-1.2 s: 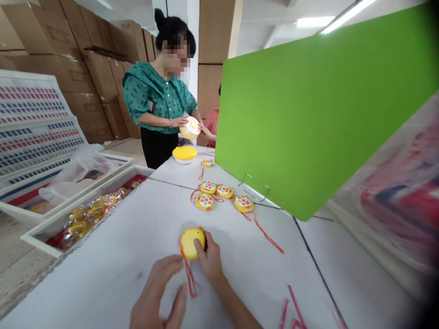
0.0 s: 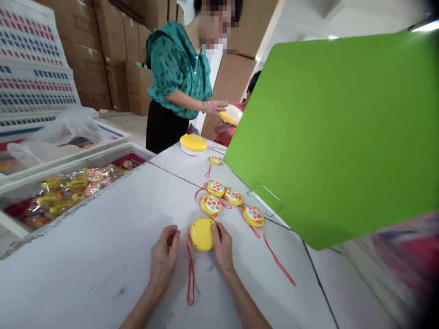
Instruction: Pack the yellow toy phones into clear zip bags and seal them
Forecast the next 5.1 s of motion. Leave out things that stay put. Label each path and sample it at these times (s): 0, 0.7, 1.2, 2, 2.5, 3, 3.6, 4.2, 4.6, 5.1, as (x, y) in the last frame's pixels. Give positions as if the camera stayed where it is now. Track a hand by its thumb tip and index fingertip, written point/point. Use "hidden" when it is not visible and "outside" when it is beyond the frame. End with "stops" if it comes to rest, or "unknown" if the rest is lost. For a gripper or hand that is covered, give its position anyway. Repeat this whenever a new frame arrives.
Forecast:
yellow toy phone with red strap: (203, 234) (201, 235) (199, 234) (199, 234) (199, 234) (199, 234) (205, 257) outside outside outside
left hand: (178, 234)/(178, 229) (179, 234)/(180, 230) (179, 233)/(181, 231) (180, 234)/(182, 231) (180, 234)/(182, 230) (179, 234)/(181, 230) (184, 279)/(188, 268) outside outside outside
right hand: (214, 225)/(209, 223) (213, 226)/(208, 223) (231, 150)/(240, 139) (238, 145)/(248, 131) (216, 216)/(214, 213) (220, 218)/(218, 216) (205, 256)/(208, 240) outside outside outside

